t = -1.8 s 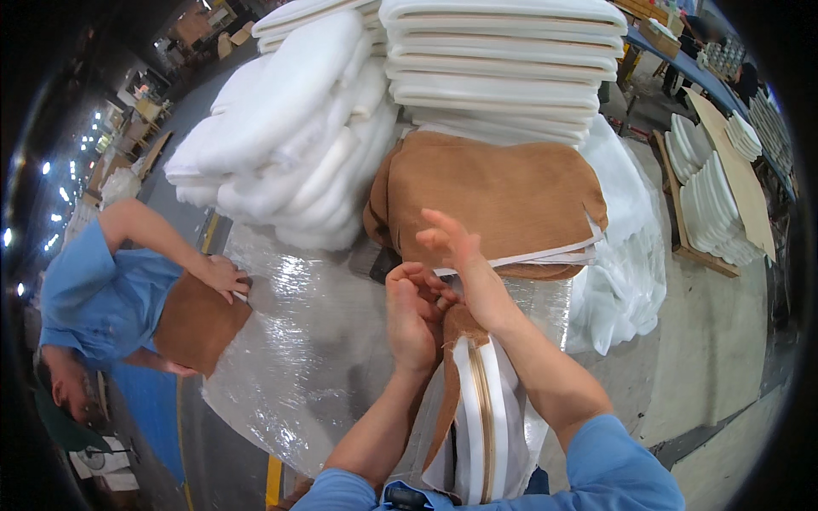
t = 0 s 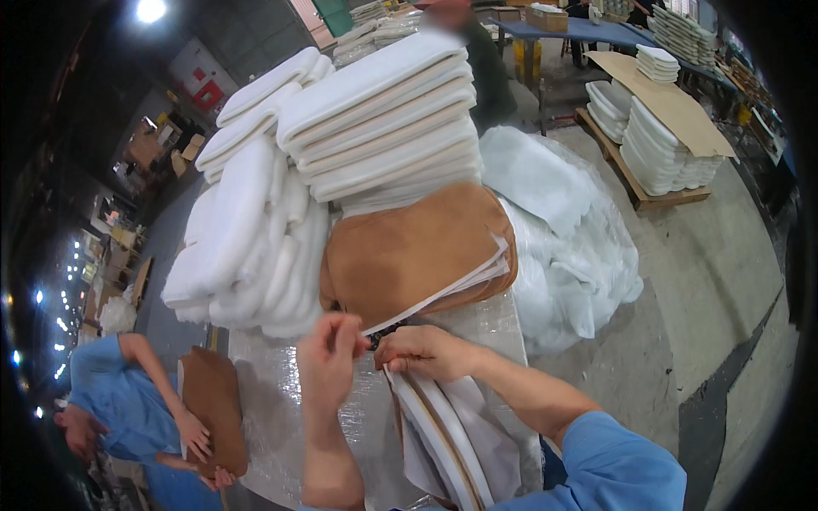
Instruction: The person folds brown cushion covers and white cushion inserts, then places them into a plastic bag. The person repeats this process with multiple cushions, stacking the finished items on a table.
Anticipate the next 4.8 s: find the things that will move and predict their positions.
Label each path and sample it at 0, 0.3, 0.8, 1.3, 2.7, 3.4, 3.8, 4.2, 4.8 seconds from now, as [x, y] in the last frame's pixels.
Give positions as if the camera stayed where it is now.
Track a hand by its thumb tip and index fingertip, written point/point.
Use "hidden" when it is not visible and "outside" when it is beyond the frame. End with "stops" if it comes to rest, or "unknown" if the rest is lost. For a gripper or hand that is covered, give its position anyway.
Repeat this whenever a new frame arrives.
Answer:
padded cushion panel in brown cover: [447, 432] [443, 428] [434, 430] [433, 437] [444, 414] [448, 412] stops
left hand: [353, 322]/[360, 324] [370, 282]/[397, 294] [450, 275]/[474, 294] [451, 295]/[468, 300] [435, 371]/[391, 329] [433, 373]/[390, 326] [434, 372]/[397, 326] [403, 340]/[407, 314] [387, 340]/[402, 312]
right hand: [388, 370]/[382, 365] [391, 363]/[388, 358] [393, 371]/[396, 371] [403, 380]/[403, 381] [423, 362]/[403, 329] [408, 335]/[407, 328] [416, 342]/[411, 328] [430, 327]/[411, 326] [441, 339]/[418, 316]

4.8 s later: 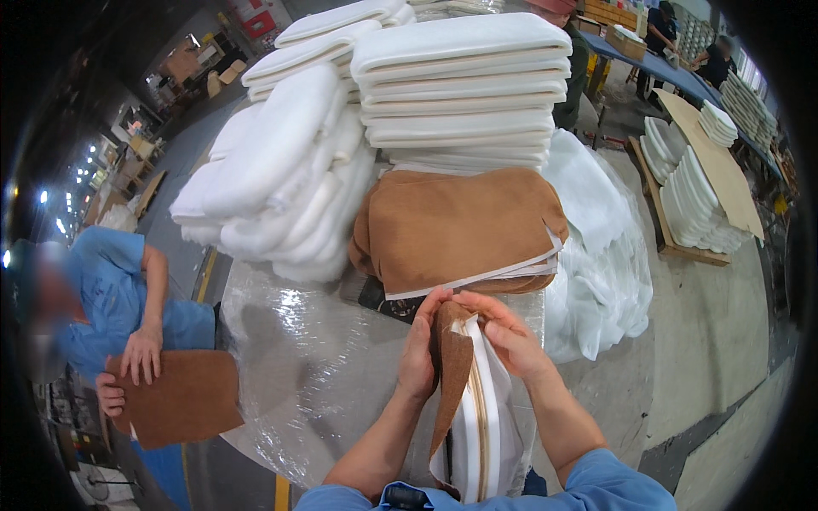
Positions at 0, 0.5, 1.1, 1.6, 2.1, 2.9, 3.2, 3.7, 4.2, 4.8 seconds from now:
padded cushion panel in brown cover: [473, 402] [474, 406] [479, 412] [456, 383] [451, 376] [453, 432] [477, 424] [473, 415] [427, 379] [445, 454]
left hand: [423, 316]/[442, 290] [420, 301]/[445, 285] [455, 361]/[485, 370] [414, 296]/[451, 327] [449, 308]/[458, 324] [417, 315]/[435, 323] [436, 400]/[459, 402] [450, 380]/[465, 390] [396, 300]/[433, 318] [396, 326]/[429, 322]
right hand: [484, 329]/[462, 298] [453, 342]/[446, 334] [483, 401]/[484, 405] [481, 428]/[472, 427] [475, 398]/[470, 398] [443, 373]/[445, 375] [498, 402]/[492, 404] [466, 457]/[464, 450] [451, 409]/[447, 411] [414, 372]/[414, 370]

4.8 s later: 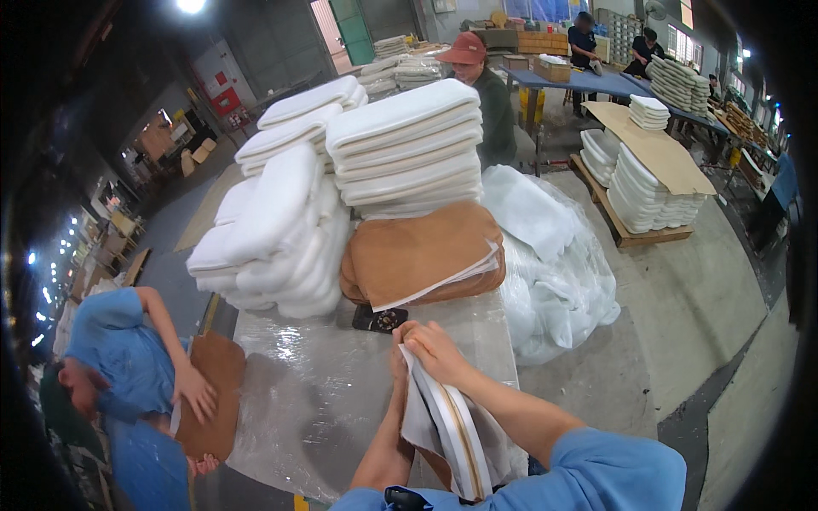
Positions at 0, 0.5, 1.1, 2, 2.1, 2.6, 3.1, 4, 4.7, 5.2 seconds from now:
padded cushion panel in brown cover: [450, 422] [450, 427] [443, 420] [437, 420] [442, 419] [439, 410] [445, 404] [494, 402] [474, 403] [485, 399]
left hand: [396, 327]/[421, 322] [410, 367]/[400, 346] [388, 352]/[386, 346] [399, 273]/[419, 281] [415, 277]/[441, 291] [369, 318]/[388, 310] [391, 335]/[403, 322] [450, 449]/[455, 441] [420, 486]/[427, 464] [438, 487]/[419, 466]
right hand: [411, 342]/[412, 346] [397, 346]/[396, 345] [414, 346]/[401, 312] [392, 356]/[394, 360] [397, 357]/[399, 360] [409, 354]/[407, 356] [404, 310]/[394, 317] [491, 297]/[476, 299] [488, 284]/[482, 285] [498, 293]/[486, 296]

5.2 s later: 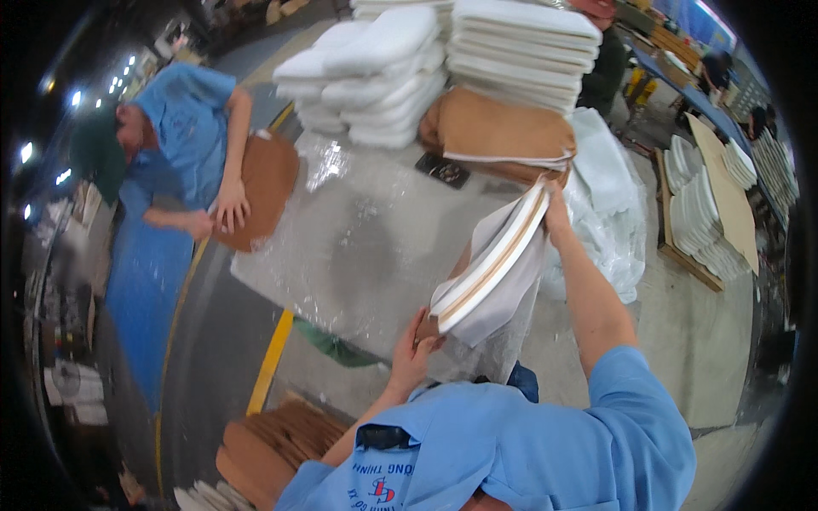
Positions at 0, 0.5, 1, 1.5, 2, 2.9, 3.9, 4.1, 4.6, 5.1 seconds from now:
padded cushion panel in brown cover: [492, 266] [502, 279] [510, 282] [461, 302] [433, 302] [494, 329] [488, 298] [495, 301] [504, 302] [501, 297]
left hand: [423, 337]/[410, 311] [459, 314]/[460, 292] [508, 336]/[511, 303] [385, 212]/[402, 215] [314, 232]/[340, 243] [426, 383]/[417, 344] [532, 224]/[540, 213] [538, 222]/[543, 217] [531, 221]/[530, 223] [528, 220]/[526, 222]
right hand: [532, 180]/[519, 182] [539, 237]/[519, 237] [550, 253]/[524, 246] [482, 279]/[465, 269] [486, 348]/[490, 311] [590, 261]/[568, 255] [537, 231]/[528, 235] [542, 225]/[531, 231] [530, 238]/[530, 244] [546, 214]/[537, 225]

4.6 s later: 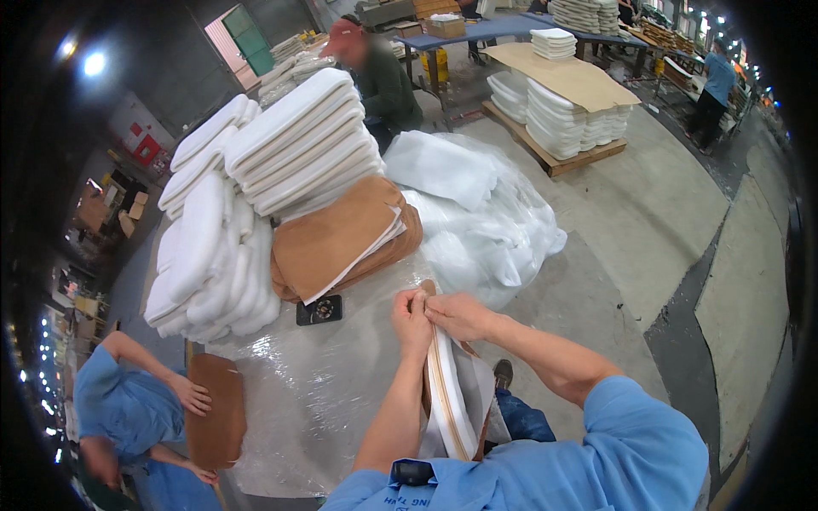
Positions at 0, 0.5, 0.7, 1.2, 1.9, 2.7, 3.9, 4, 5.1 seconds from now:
padded cushion panel in brown cover: [450, 381] [445, 377] [438, 381] [423, 376] [405, 390] [436, 410] [449, 441] [455, 441] [465, 439]
left hand: [419, 292]/[421, 294] [415, 295]/[416, 297] [408, 297]/[410, 298] [349, 424]/[354, 412] [408, 476]/[398, 457] [376, 469]/[381, 458] [355, 486]/[373, 473] [363, 485]/[373, 469] [386, 454]/[389, 460]
right hand: [427, 314]/[432, 315] [427, 274]/[429, 287] [413, 279]/[408, 285] [407, 274]/[406, 277] [408, 272]/[411, 276] [510, 333]/[501, 340] [513, 363]/[512, 362] [517, 371]/[517, 364] [481, 371]/[496, 377]

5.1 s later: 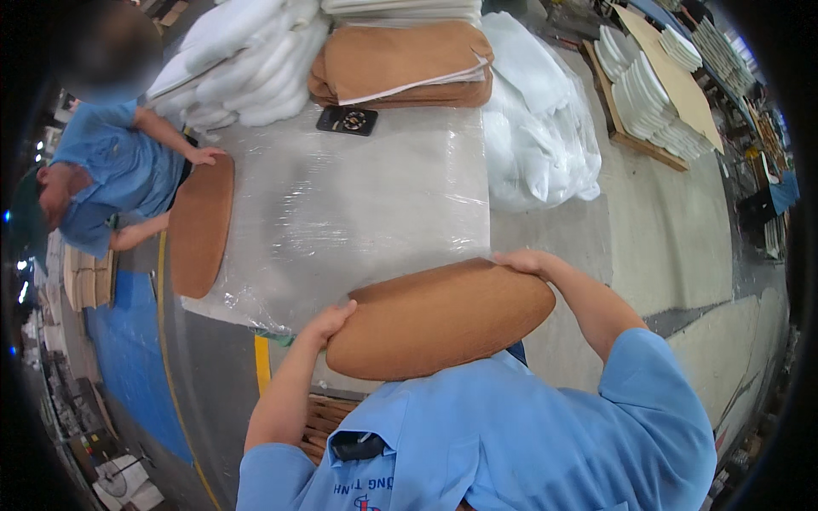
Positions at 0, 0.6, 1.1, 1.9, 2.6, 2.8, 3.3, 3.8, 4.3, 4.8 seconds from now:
padded cushion panel in brown cover: [441, 319] [440, 222] [405, 192] [444, 279] [446, 292] [435, 295] [444, 300] [441, 306] stops
left hand: [354, 301]/[353, 310] [294, 208]/[320, 184] [420, 199]/[450, 212] [428, 265]/[418, 263] [407, 285]/[394, 288] [382, 289]/[374, 298] [381, 285]/[375, 294] [376, 344]/[354, 343] [375, 331]/[365, 346] [365, 328]/[369, 339]
right hand: [490, 257]/[495, 273] [526, 269]/[502, 276] [463, 301]/[453, 276] [531, 232]/[513, 242] [465, 233]/[470, 242] [459, 228]/[458, 238] [466, 229]/[466, 241] [504, 263]/[511, 266] [494, 267]/[507, 258] [494, 246]/[494, 264]

